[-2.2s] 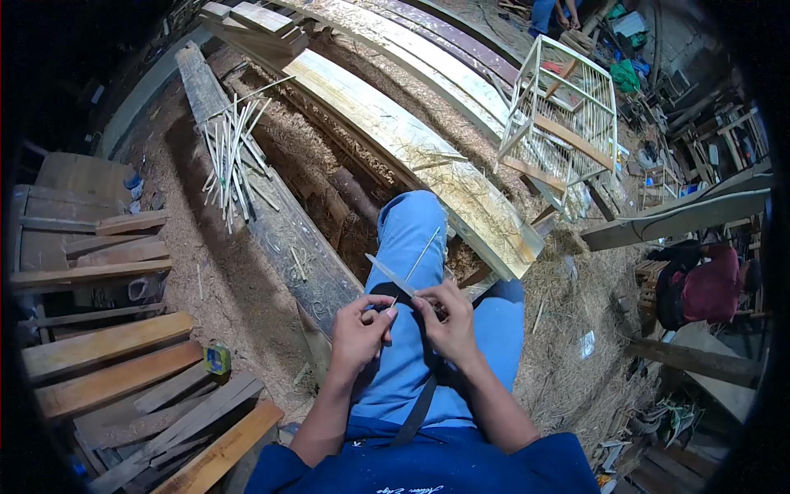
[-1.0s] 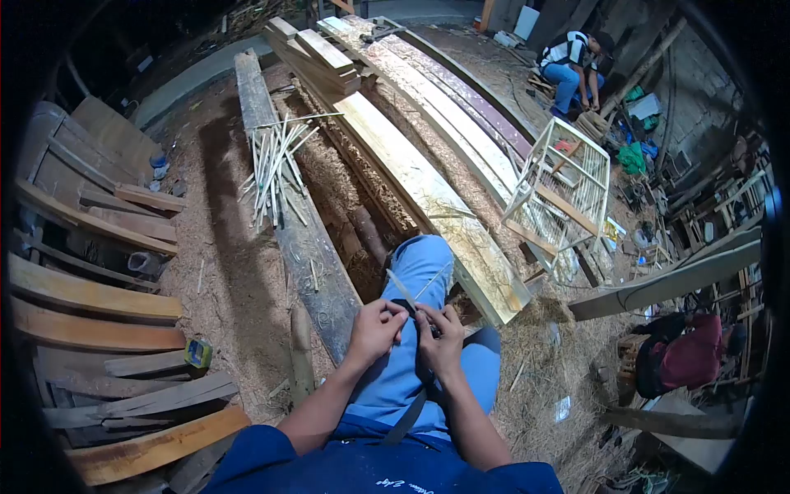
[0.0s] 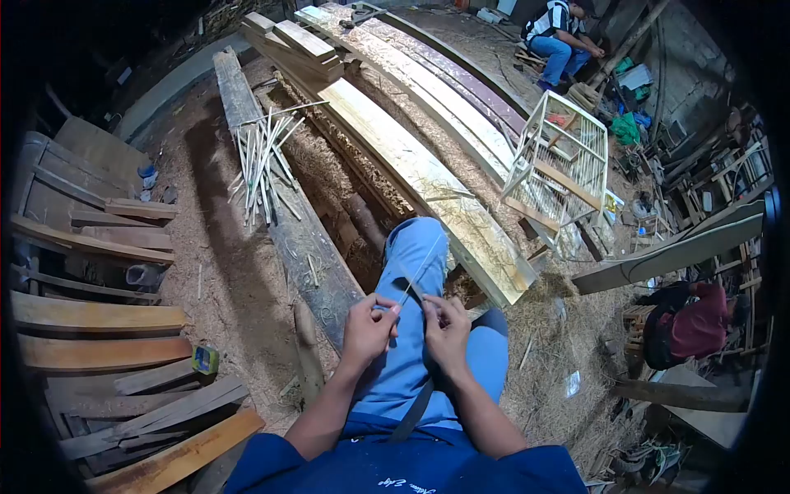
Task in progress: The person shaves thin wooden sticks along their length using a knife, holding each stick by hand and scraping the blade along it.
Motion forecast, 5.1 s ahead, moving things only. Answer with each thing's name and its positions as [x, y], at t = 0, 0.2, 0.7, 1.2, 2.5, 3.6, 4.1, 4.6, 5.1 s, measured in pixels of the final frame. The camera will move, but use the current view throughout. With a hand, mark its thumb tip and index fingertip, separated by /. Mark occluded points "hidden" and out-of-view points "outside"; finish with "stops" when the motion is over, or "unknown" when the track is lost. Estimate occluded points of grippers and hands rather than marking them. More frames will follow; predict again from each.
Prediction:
metal knife with dark handle: [415, 289] [447, 287] [408, 287] [397, 306] [402, 296] [409, 300] [424, 276] [416, 302] [423, 285]
thin wooden stick: [416, 277] [418, 275] [404, 301] [416, 275] [414, 287] [427, 277] [403, 312] [426, 285] [404, 314]
left hand: [398, 308]/[396, 309] [401, 309]/[399, 312] [385, 338]/[385, 338] [398, 316]/[398, 313] [390, 330]/[394, 324] [402, 311]/[404, 312] [381, 348]/[384, 344] [403, 321]/[402, 317] [380, 350]/[383, 346]
right hand: [429, 306]/[430, 299] [448, 302]/[448, 300] [420, 302]/[424, 299] [411, 322]/[416, 317] [414, 312]/[421, 309] [423, 315]/[429, 312] [434, 293]/[440, 288] [435, 331]/[429, 315] [438, 312]/[436, 298]

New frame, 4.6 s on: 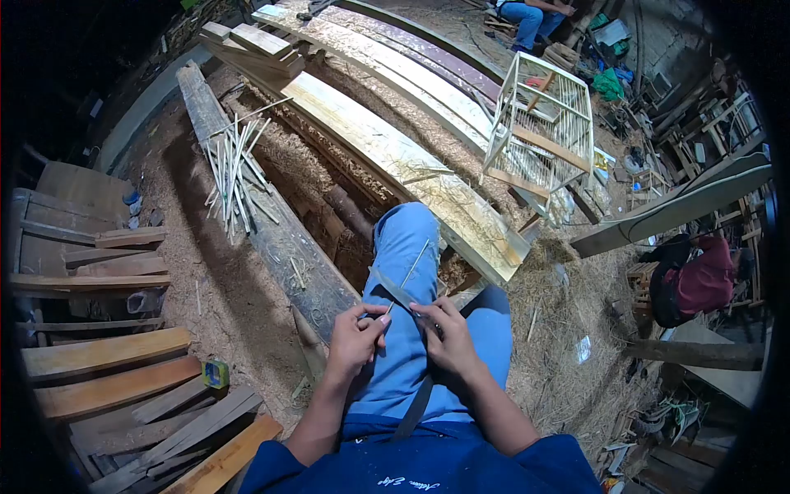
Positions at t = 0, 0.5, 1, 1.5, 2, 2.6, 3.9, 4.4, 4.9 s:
metal knife with dark handle: [400, 295] [406, 276] [404, 299] [416, 270] [385, 299] [453, 261] [515, 231] [399, 285] [398, 294]
thin wooden stick: [409, 275] [389, 310] [410, 269] [404, 280] [400, 281] [399, 298] [431, 271] [415, 263] [411, 270]
left hand: [389, 317]/[388, 313] [369, 350]/[372, 344] [386, 307]/[389, 306] [384, 316]/[388, 313] [380, 324]/[383, 319] [379, 341]/[380, 336] [368, 297]/[362, 302] [385, 306]/[389, 311] [378, 318]/[380, 321]
right hand: [424, 323]/[415, 308] [425, 302]/[421, 288] [419, 331]/[416, 308] [435, 297]/[427, 277] [412, 326]/[400, 306] [455, 271]/[454, 260] [479, 250]/[483, 246] [425, 310]/[419, 291] [421, 318]/[413, 300]

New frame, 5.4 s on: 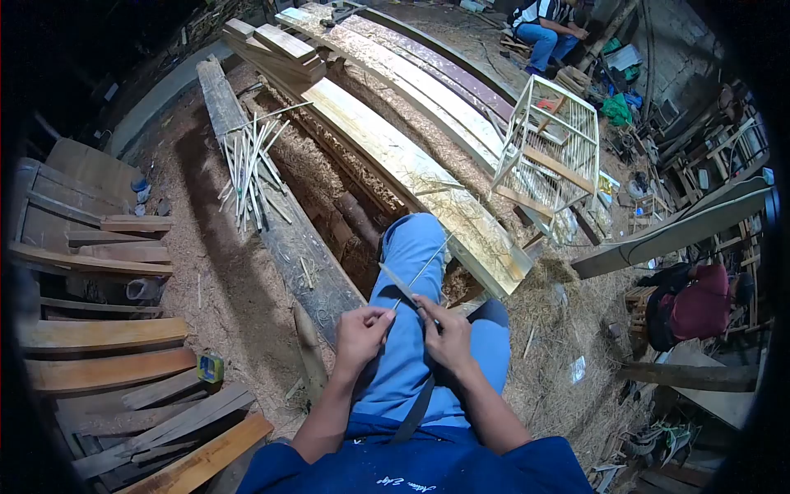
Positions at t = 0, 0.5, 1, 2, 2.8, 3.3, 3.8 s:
metal knife with dark handle: [402, 287] [408, 284] [401, 281] [401, 286] [401, 280] [414, 279] [392, 299]
thin wooden stick: [421, 272] [420, 279] [420, 269] [416, 276] [406, 287] [408, 294] [415, 274]
left hand: [392, 313]/[392, 317] [387, 323]/[390, 328] [391, 308]/[396, 314] [384, 318]/[391, 327] [373, 331]/[380, 341] [373, 339]/[380, 350] [384, 315]/[390, 325]
right hand: [423, 313]/[418, 295] [426, 311]/[422, 294] [420, 307]/[415, 290] [420, 313]/[415, 295] [420, 308]/[416, 291] [429, 305]/[426, 289] [413, 326]/[407, 309]

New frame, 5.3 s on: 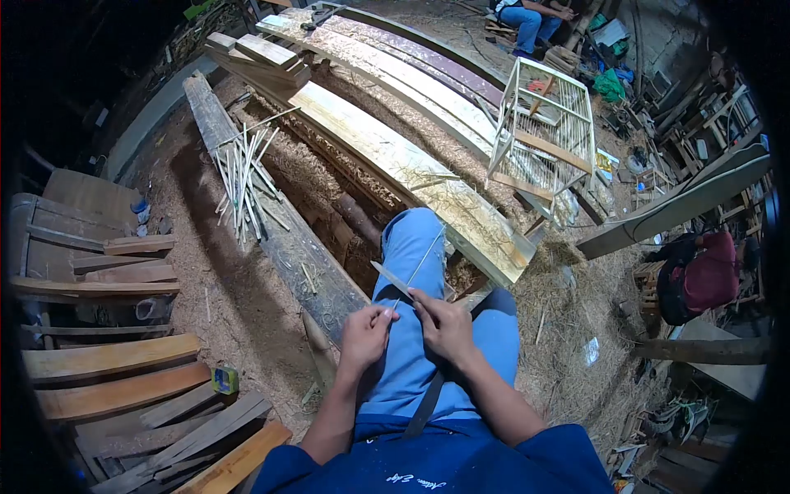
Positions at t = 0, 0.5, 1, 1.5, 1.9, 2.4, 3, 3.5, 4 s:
metal knife with dark handle: [397, 283] [396, 287] [396, 288] [439, 256] [402, 290] [401, 296] [422, 276] [410, 282] [393, 292]
thin wooden stick: [418, 267] [415, 275] [410, 279] [401, 303] [416, 266] [420, 265] [405, 298] [415, 280] [413, 272]
left hand: [389, 310]/[395, 319] [387, 321]/[392, 328] [377, 327]/[382, 329] [366, 347]/[370, 357] [389, 308]/[390, 317] [395, 309]/[397, 318] [379, 346]/[381, 354] [387, 327]/[390, 336] [385, 321]/[389, 330]
right hand: [418, 308]/[413, 293] [416, 310]/[412, 293] [417, 311]/[412, 294] [453, 280]/[452, 262] [425, 317]/[418, 297] [423, 320]/[418, 304] [437, 298]/[435, 284] [427, 306]/[423, 293] [413, 317]/[410, 301]

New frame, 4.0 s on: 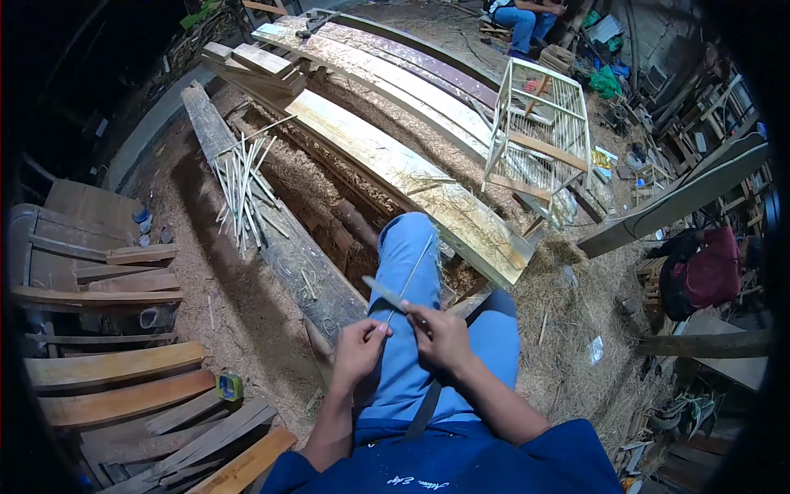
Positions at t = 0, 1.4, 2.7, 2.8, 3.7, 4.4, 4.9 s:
metal knife with dark handle: [390, 296] [401, 289] [424, 267] [414, 274] [410, 277] [408, 283] [416, 270]
thin wooden stick: [410, 277] [399, 305] [389, 309] [390, 302] [386, 316] [414, 288] [397, 316]
left hand: [383, 325]/[388, 335] [372, 351]/[377, 357] [369, 355]/[369, 361] [374, 343]/[375, 349] [367, 362]/[367, 365] [394, 330]/[392, 336] [375, 357]/[376, 361]
right hand: [411, 321]/[407, 305] [420, 314]/[416, 299] [441, 290]/[435, 273] [436, 298]/[430, 283] [425, 296]/[425, 288] [430, 307]/[423, 289] [432, 292]/[427, 275]

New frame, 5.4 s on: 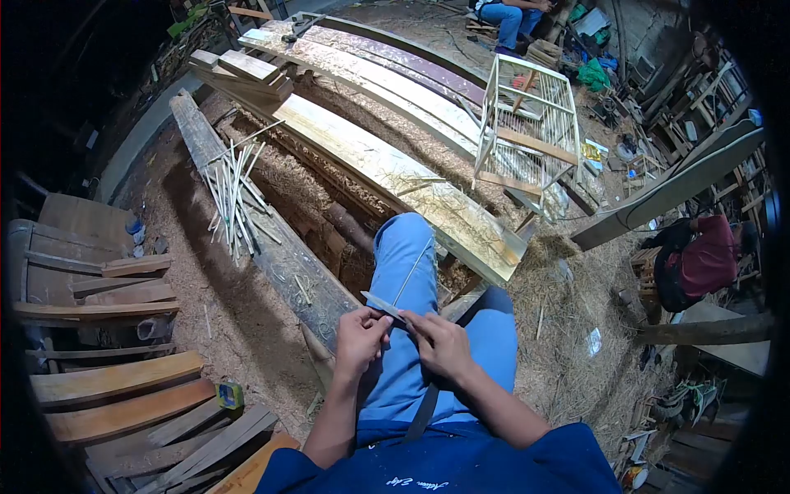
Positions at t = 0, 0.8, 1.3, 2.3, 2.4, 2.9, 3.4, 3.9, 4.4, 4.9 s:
metal knife with dark handle: [389, 309] [407, 280] [391, 304] [388, 314] [389, 316] [393, 303] [393, 307] [402, 292] [393, 285] [411, 268]
thin wooden stick: [411, 274] [384, 311] [405, 271] [405, 272] [405, 273] [388, 307] [416, 272] [394, 314] [416, 263] [393, 316]
left hand: [391, 316]/[390, 321] [367, 352]/[368, 352] [385, 315]/[388, 317] [385, 321]/[387, 327] [385, 323]/[388, 328] [368, 355]/[373, 357] [390, 319]/[393, 325] [367, 364]/[372, 366] [394, 298]/[400, 305] [368, 358]/[374, 362]
right hand: [413, 331]/[403, 312] [426, 303]/[418, 286] [414, 325]/[406, 308] [412, 335]/[404, 318] [411, 336]/[402, 318] [414, 326]/[408, 308] [414, 327]/[407, 310] [420, 312]/[414, 296] [415, 306]/[409, 288] [428, 287]/[423, 272]

